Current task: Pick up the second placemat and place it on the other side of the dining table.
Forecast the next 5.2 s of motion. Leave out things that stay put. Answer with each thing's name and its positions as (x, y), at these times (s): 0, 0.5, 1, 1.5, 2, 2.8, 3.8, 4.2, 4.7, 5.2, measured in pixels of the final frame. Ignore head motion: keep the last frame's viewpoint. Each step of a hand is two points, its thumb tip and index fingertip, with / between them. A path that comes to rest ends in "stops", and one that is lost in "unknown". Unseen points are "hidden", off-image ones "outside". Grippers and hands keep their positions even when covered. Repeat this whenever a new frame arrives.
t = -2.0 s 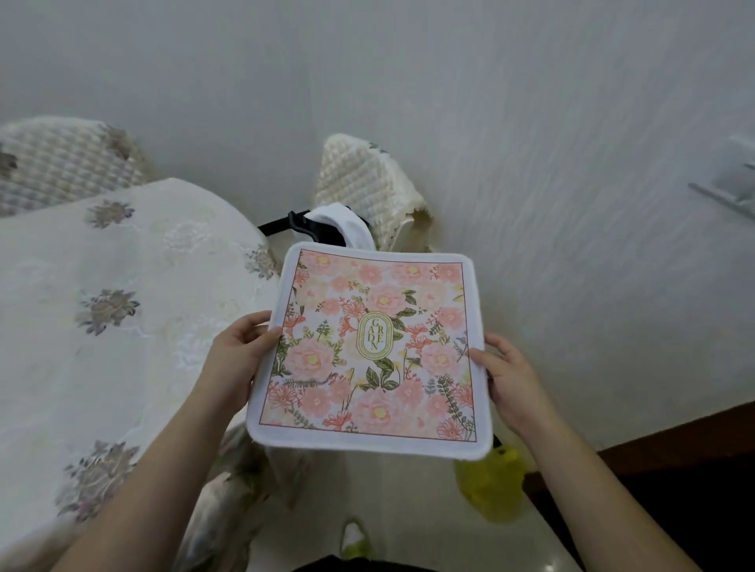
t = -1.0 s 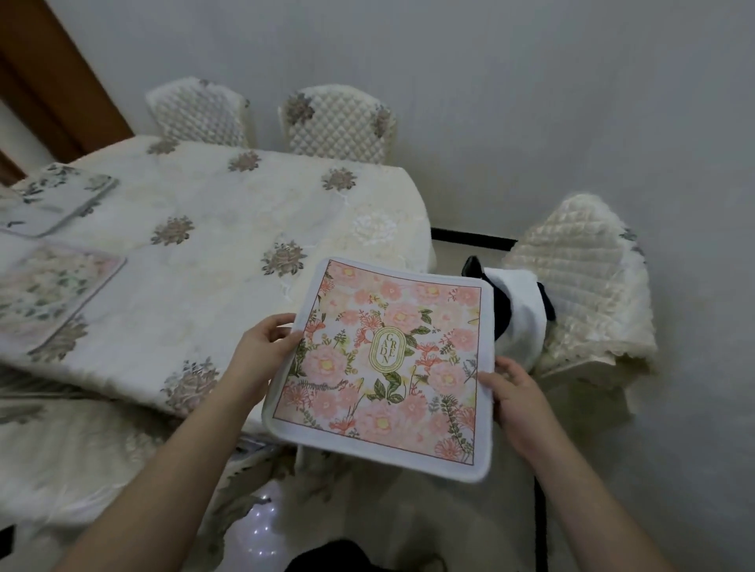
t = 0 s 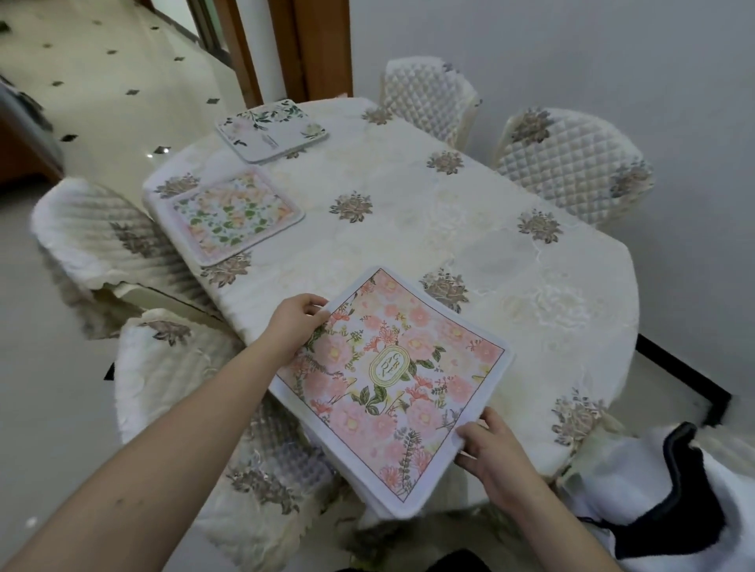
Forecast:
pink floral placemat: (390, 368) (365, 339) (340, 323) (334, 320) (334, 321) (333, 317) (334, 317) (334, 315) (331, 315) (330, 322)
left hand: (329, 309)/(328, 304) (312, 290)/(313, 288) (291, 282)/(292, 280) (291, 279)/(293, 275) (291, 280)/(293, 278) (296, 282)/(289, 273) (352, 368)/(337, 347) (318, 369)/(286, 356) (296, 309)/(279, 296) (292, 309)/(275, 295)
right hand: (455, 431)/(454, 410) (416, 401)/(413, 387) (383, 375)/(384, 368) (379, 372)/(377, 377) (380, 370)/(380, 381) (388, 363)/(390, 379) (361, 347)/(352, 325) (391, 322)/(392, 297) (323, 295)/(309, 273) (315, 291)/(306, 273)

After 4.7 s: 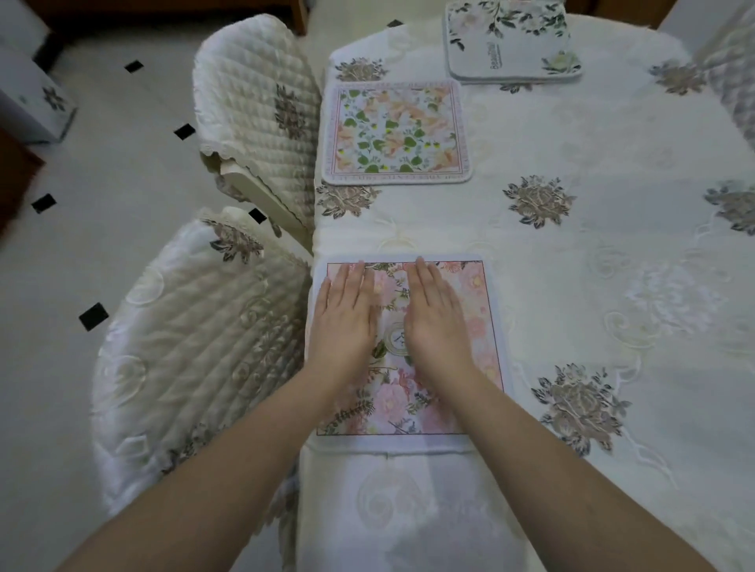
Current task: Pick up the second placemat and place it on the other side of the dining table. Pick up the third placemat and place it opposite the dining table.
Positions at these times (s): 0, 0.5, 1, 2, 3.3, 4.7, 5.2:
pink floral placemat: (403, 339) (405, 345) (409, 340) (403, 332) (420, 318) stops
left hand: (370, 302)/(365, 271) (373, 292)/(367, 261) (350, 283)/(335, 257) (346, 375)/(337, 336) (267, 559)/(307, 436) outside outside
right hand: (414, 304)/(416, 264) (412, 287)/(419, 257) (468, 287)/(482, 262) (459, 391)/(473, 354) outside/(404, 507) outside outside

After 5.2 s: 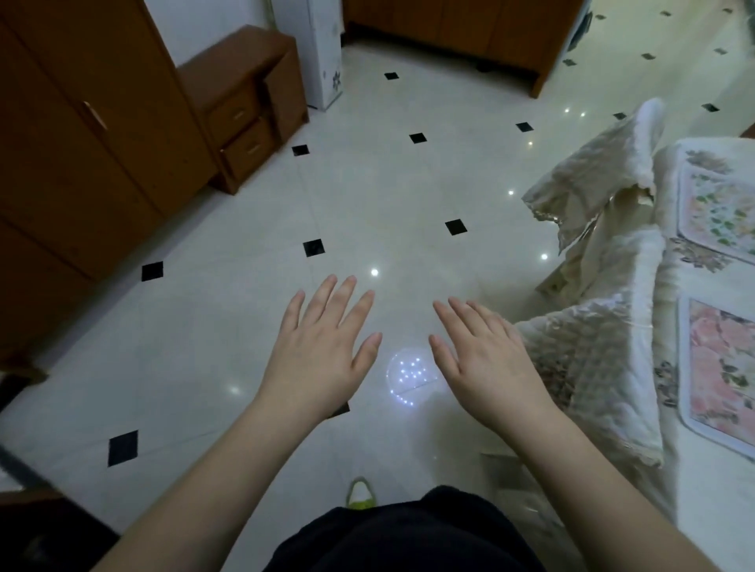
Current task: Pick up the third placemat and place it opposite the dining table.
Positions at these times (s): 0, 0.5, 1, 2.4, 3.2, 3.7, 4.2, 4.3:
left hand: (375, 330)/(367, 286) (407, 261)/(401, 238) (447, 169)/(437, 157) (485, 48)/(487, 42) (510, 0)/outside outside outside outside
right hand: (435, 339)/(441, 303) (452, 275)/(453, 253) (468, 193)/(469, 179) (505, 63)/(512, 60) (522, 11)/(533, 5) (573, 6)/(584, 4) outside outside

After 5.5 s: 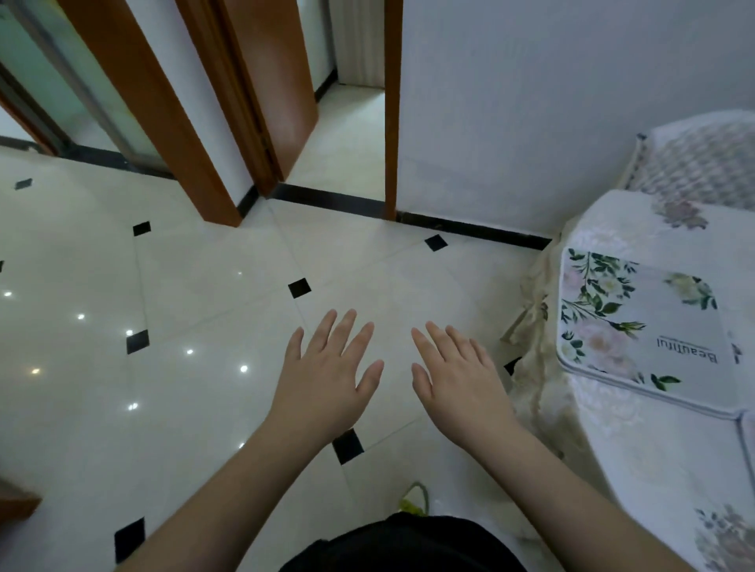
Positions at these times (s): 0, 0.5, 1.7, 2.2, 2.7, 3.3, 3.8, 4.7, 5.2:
white 'Beautiful' floral placemat: (643, 329) (643, 329) (643, 329) (643, 329) (643, 329) (649, 295) (649, 295) (649, 234) (631, 175)
left hand: (378, 358)/(369, 313) (444, 258)/(444, 230) (614, 224)/(635, 217) (645, 261)/(672, 263) (632, 265)/(661, 276) (620, 278)/(639, 284) (620, 275)/(644, 270) (638, 219)/(659, 223) (615, 170)/(644, 173)
right hand: (415, 362)/(417, 323) (465, 278)/(474, 255) (643, 254)/(672, 248) (656, 285)/(689, 290) (640, 291)/(679, 306) (617, 331)/(658, 373) (618, 338)/(661, 376) (639, 301)/(689, 300) (626, 219)/(663, 221)

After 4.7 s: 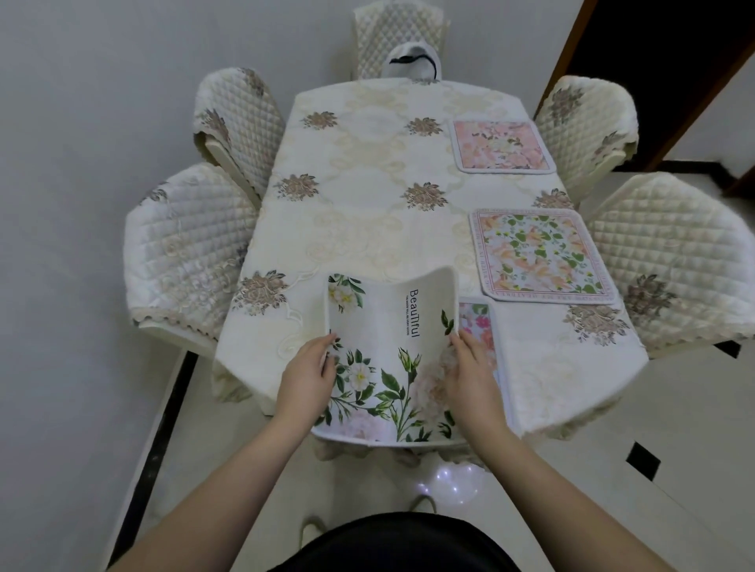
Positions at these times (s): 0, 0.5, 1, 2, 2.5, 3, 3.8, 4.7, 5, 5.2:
white 'Beautiful' floral placemat: (389, 359) (307, 362) (304, 315) (314, 243) (318, 250) (324, 254) (318, 250) (319, 251) (321, 254) (322, 259)
left hand: (330, 355)/(333, 333) (226, 369)/(241, 336) (227, 319)/(243, 293) (254, 236)/(262, 225) (257, 247)/(261, 236) (266, 257)/(266, 244) (264, 257)/(268, 245) (273, 233)/(268, 218) (295, 223)/(293, 207) (301, 225)/(298, 208)
right hand: (463, 373)/(456, 331) (346, 374)/(350, 336) (348, 321)/(349, 292) (363, 246)/(358, 231) (369, 255)/(368, 244) (376, 260)/(376, 249) (361, 255)/(366, 240) (335, 238)/(350, 223) (317, 214)/(321, 197) (314, 222)/(321, 208)

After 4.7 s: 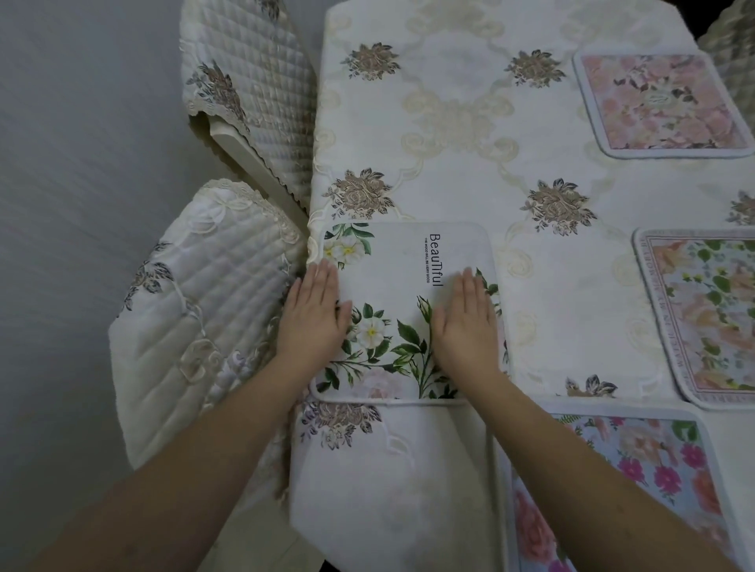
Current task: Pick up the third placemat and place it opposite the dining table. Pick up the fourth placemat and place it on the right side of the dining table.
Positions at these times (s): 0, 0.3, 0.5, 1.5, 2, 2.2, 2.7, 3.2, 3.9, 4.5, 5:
blue placemat with bright roses: (625, 507) (625, 507) (625, 507) (625, 507) (625, 507) (625, 507) (625, 507) (625, 507) (625, 507) (604, 525) (630, 547)
left hand: (344, 297)/(329, 264) (371, 270)/(364, 240) (378, 269)/(368, 237) (351, 265)/(332, 235) (402, 359)/(384, 309) (415, 410)/(402, 350) (456, 508)/(450, 436) outside/(520, 505) outside/(529, 502) (552, 561)/(528, 503) (560, 564)/(552, 515)
right hand: (443, 305)/(462, 273) (405, 256)/(410, 224) (398, 264)/(403, 235) (466, 284)/(480, 255) (462, 372)/(478, 327) (463, 424)/(485, 369) (516, 526)/(543, 468) (619, 571)/(628, 508) outside/(689, 515) (702, 571)/(723, 526) outside

